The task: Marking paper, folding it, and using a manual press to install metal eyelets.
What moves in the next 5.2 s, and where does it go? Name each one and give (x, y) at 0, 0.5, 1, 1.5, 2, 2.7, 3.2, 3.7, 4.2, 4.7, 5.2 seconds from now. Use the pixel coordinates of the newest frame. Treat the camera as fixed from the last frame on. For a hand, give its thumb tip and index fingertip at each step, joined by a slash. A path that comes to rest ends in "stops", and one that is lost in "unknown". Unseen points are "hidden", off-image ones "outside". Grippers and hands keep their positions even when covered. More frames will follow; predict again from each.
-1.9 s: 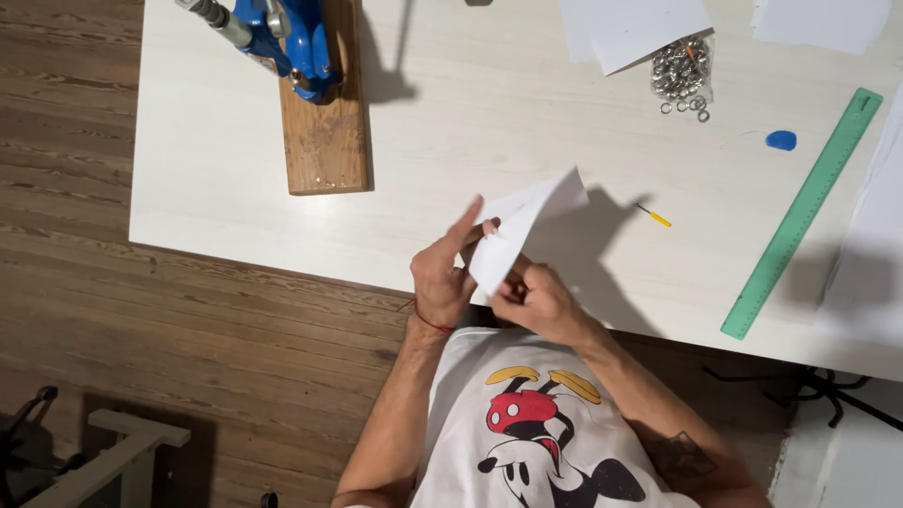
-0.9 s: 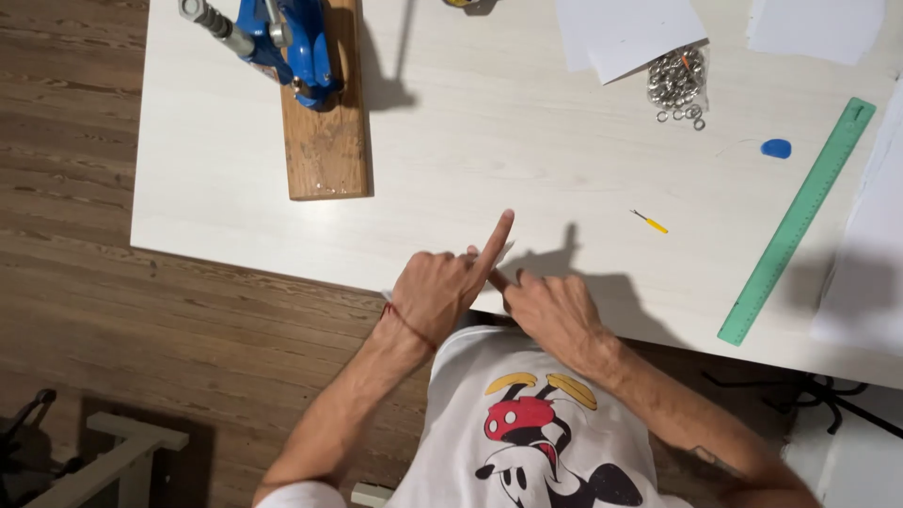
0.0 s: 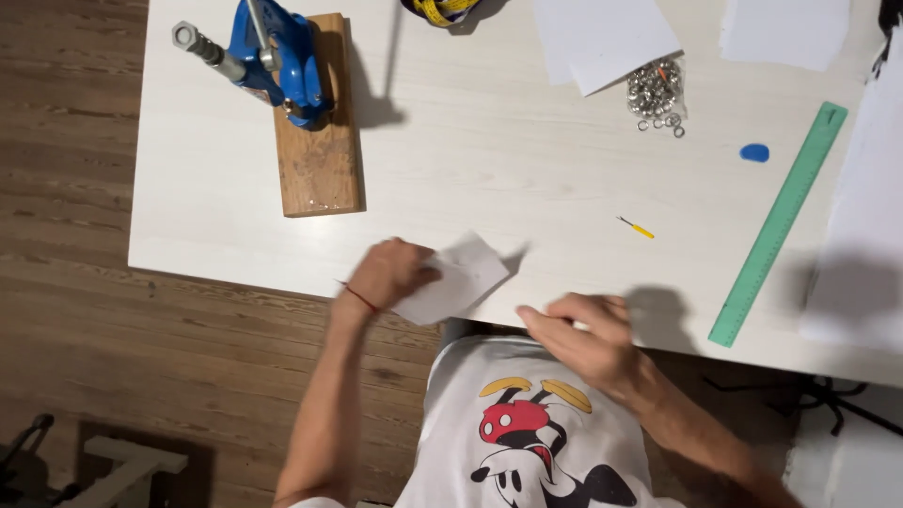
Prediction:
folded white paper: (454, 279) (472, 271) (467, 257) (466, 258) (466, 259) (466, 257) (466, 258) (472, 256) (483, 259) (484, 260) (489, 263)
silver metal eyelet: hidden hidden hidden hidden hidden hidden hidden hidden hidden (640, 134) (509, 231)
left hand: (435, 276)/(428, 263) (456, 271)/(452, 249) (461, 241)/(459, 217) (462, 242)/(458, 221) (462, 243)/(458, 220) (462, 244)/(459, 220) (460, 244)/(458, 219) (473, 231)/(464, 218) (478, 239)/(470, 216) stops
right hand: (525, 315)/(519, 315) (514, 273)/(528, 229) (660, 133)/(663, 116) (657, 103)/(667, 75) (642, 127)/(645, 116) (643, 141)/(662, 108) (656, 139)/(654, 123) (652, 135)/(652, 125) (650, 135)/(648, 120) (637, 134)/(635, 127) (508, 231)/(510, 222)

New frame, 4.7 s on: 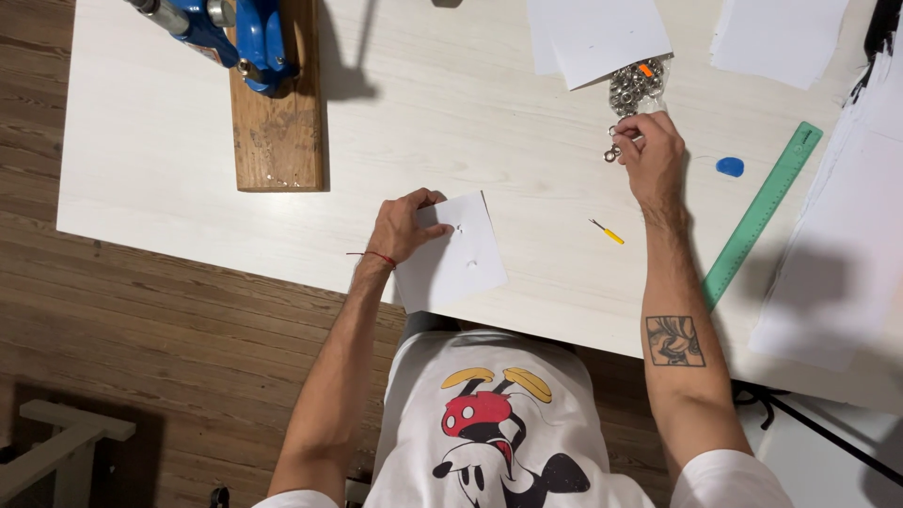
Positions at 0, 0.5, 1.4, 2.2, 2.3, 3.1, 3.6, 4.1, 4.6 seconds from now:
folded white paper: (450, 253) (456, 257) (461, 265) (455, 325) (435, 334) (271, 244) (341, 171) (233, 199) (249, 135)
silver metal eyelet: (621, 137) (478, 227) hidden (442, 357) (424, 371) (245, 288) (335, 219) (245, 187) (245, 105)
left hand: (448, 230)/(440, 206) (447, 230)/(444, 212) (452, 244)/(458, 230) (443, 359)/(444, 376) (424, 361)/(425, 384) (247, 287)/(247, 305) (314, 275)/(302, 236) (231, 201)/(190, 89) (239, 110)/(213, 75)
right hand: (618, 137)/(616, 129) (477, 226)/(479, 218) (468, 237)/(477, 195) (445, 357)/(447, 367) (429, 374)/(432, 381) (350, 365)/(374, 321) (339, 215)/(339, 201) (248, 184)/(258, 130) (238, 92)/(278, 47)

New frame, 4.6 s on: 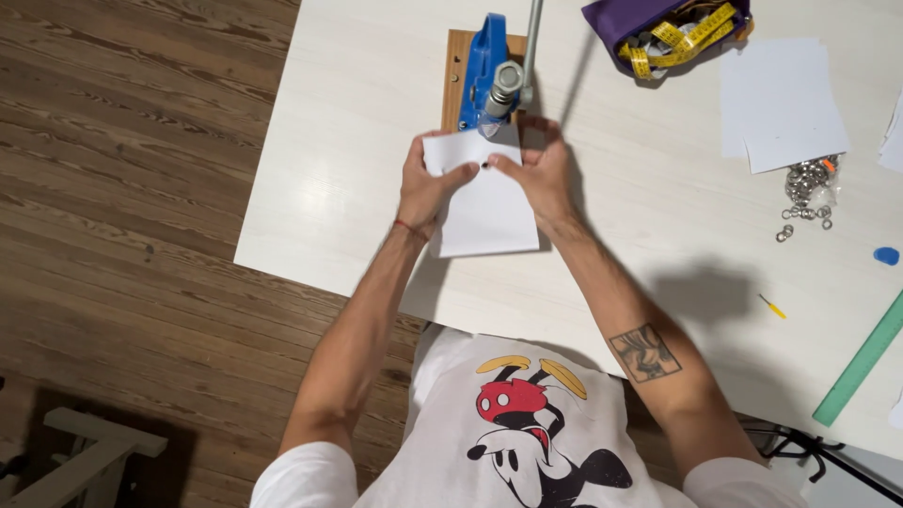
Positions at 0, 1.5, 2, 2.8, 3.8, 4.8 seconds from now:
folded white paper: (483, 193) (481, 168) (482, 161) (485, 163) (489, 173) (486, 173)
thin silver washer ring: (827, 224) (827, 224) (794, 214) hidden (502, 147) (491, 143)
left hand: (485, 171)/(451, 133) (479, 138)/(471, 135) (482, 134)/(466, 135) (484, 139)/(477, 144) (488, 140)/(484, 133) (487, 137)/(482, 134)
right hand: (491, 155)/(527, 116) (650, 181)/(666, 172) (784, 222)/(795, 216) (732, 223)/(749, 215) (500, 146)/(514, 129) (487, 140)/(500, 128)

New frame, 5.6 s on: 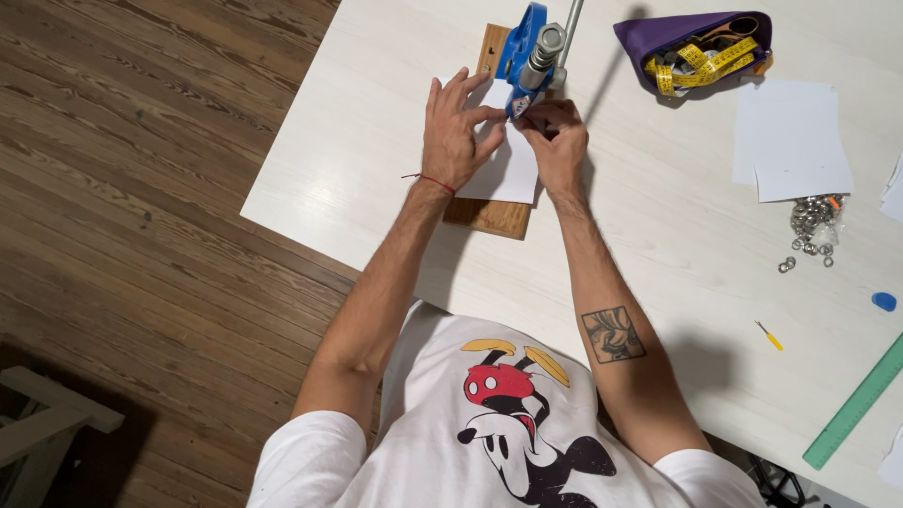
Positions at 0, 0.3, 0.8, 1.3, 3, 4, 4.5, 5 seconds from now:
folded white paper: (501, 155) (501, 156) (508, 152) (509, 161) (487, 146) (497, 165) (540, 227) (632, 210)
blue manual eyelet press with lever: (529, 59) (529, 59) (529, 59) (517, 48) (539, 95) (539, 83) stops
silver metal eyelet: hidden hidden hidden hidden hidden (518, 133) (560, 205) (638, 244)
left hand: (502, 124)/(506, 117) (509, 118)/(501, 115) (508, 124)/(506, 109) (508, 135)/(503, 117) (564, 13)/(557, 38) (498, 135)/(488, 130) (532, 199)/(522, 193) (602, 249)/(598, 247)
right hand: (515, 118)/(527, 112) (522, 125)/(515, 116) outside outside (591, 260)/(557, 276) (547, 151)/(557, 134) (559, 215)/(574, 201) (664, 237)/(661, 251)

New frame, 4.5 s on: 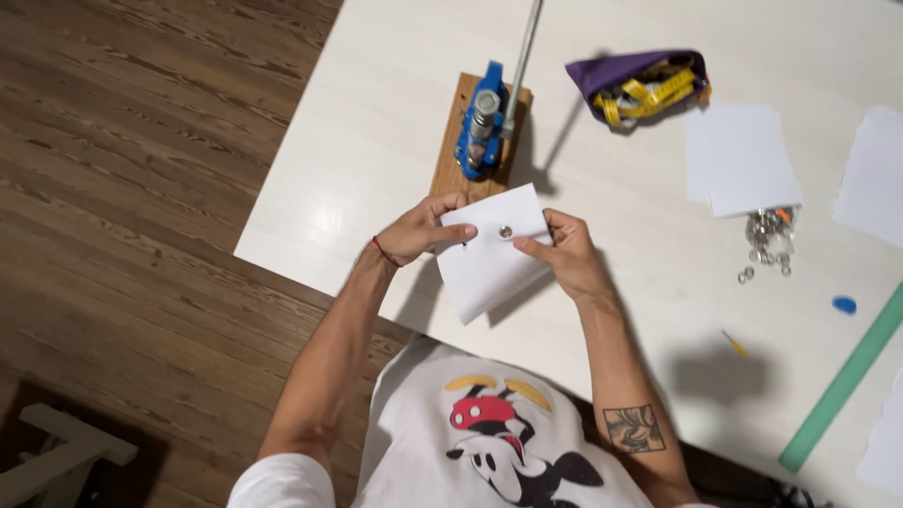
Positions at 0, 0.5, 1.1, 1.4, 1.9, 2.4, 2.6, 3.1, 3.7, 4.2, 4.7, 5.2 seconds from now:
folded white paper: (494, 251) (573, 232) (557, 254) (540, 254) (546, 273) (560, 271) (560, 270) (568, 269) (614, 301) (654, 324) (655, 382) (657, 355)
silver metal eyelet: (505, 231) (576, 264) (575, 277) (565, 281) (552, 299) (558, 309) (554, 310) hidden hidden (627, 306) hidden hidden
silver metal eyelet: hidden hidden (763, 266) (763, 266) (763, 270) (592, 289) (574, 287) (567, 287) (627, 309) (768, 362) (795, 380) (780, 363)
left hand: (479, 228)/(471, 222) (540, 272)/(539, 269) (533, 302)/(535, 286) (526, 292)/(514, 264) (518, 295)/(514, 259) (528, 290)/(523, 283) (533, 288)/(528, 282) (530, 296)/(530, 287) (609, 304)/(614, 299) (676, 355)/(667, 364) (677, 375)/(675, 372) (669, 368)/(659, 368)
right hand: (505, 241)/(519, 227) (601, 257)/(598, 270) (629, 309)/(611, 290) (730, 302)/(747, 295) (724, 276)/(740, 276) (566, 290)/(568, 285) (551, 291)/(553, 286) (549, 287)/(549, 283) (620, 291)/(608, 291) (671, 351)/(661, 352) (666, 352)/(669, 366) (670, 349)/(661, 360)

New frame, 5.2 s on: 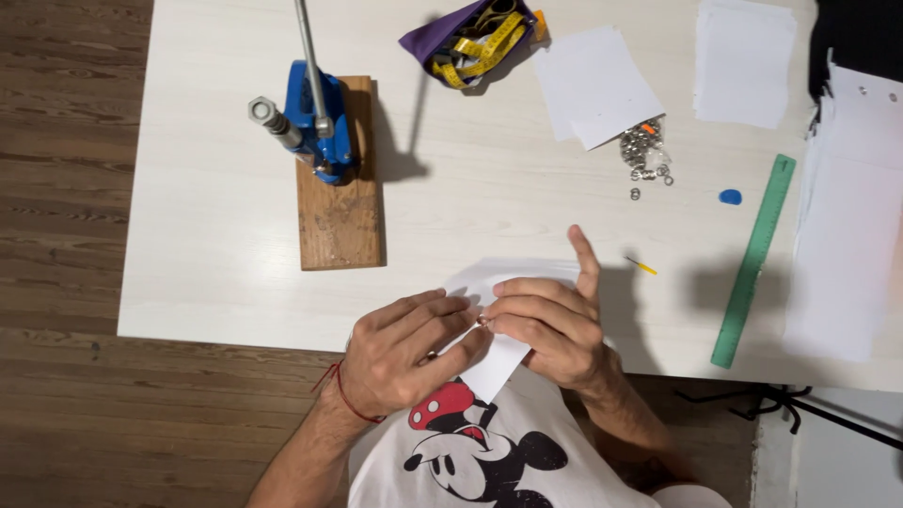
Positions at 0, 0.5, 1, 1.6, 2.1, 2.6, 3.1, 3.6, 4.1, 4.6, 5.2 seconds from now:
folded white paper: (501, 317) (437, 294) (338, 293) (349, 281) (333, 252) (327, 234) (321, 209) (341, 207) (350, 199) stops
silver metal eyelet: hidden hidden hidden hidden (365, 266) (353, 226) (351, 192) stops
silver metal eyelet: (483, 320) (428, 320) (360, 311) (346, 286) (335, 243) (326, 198) hidden hidden hidden hidden hidden
left hand: (483, 335)/(484, 335) (429, 324)/(430, 332) (365, 314)/(371, 324) (354, 296)/(335, 230) (336, 250)/(325, 200) (319, 205)/(304, 176) (320, 170)/(298, 142) (325, 172)/(323, 166) stops
right hand: (483, 314)/(487, 326) (434, 324)/(442, 322) (423, 317)/(401, 295) (342, 286)/(341, 264) (337, 239)/(340, 197) (328, 193)/(345, 174) (318, 166)/(350, 138) (327, 165)/(350, 135) (388, 152)/(409, 133) (630, 200)/(647, 196) (575, 185)/(582, 180)

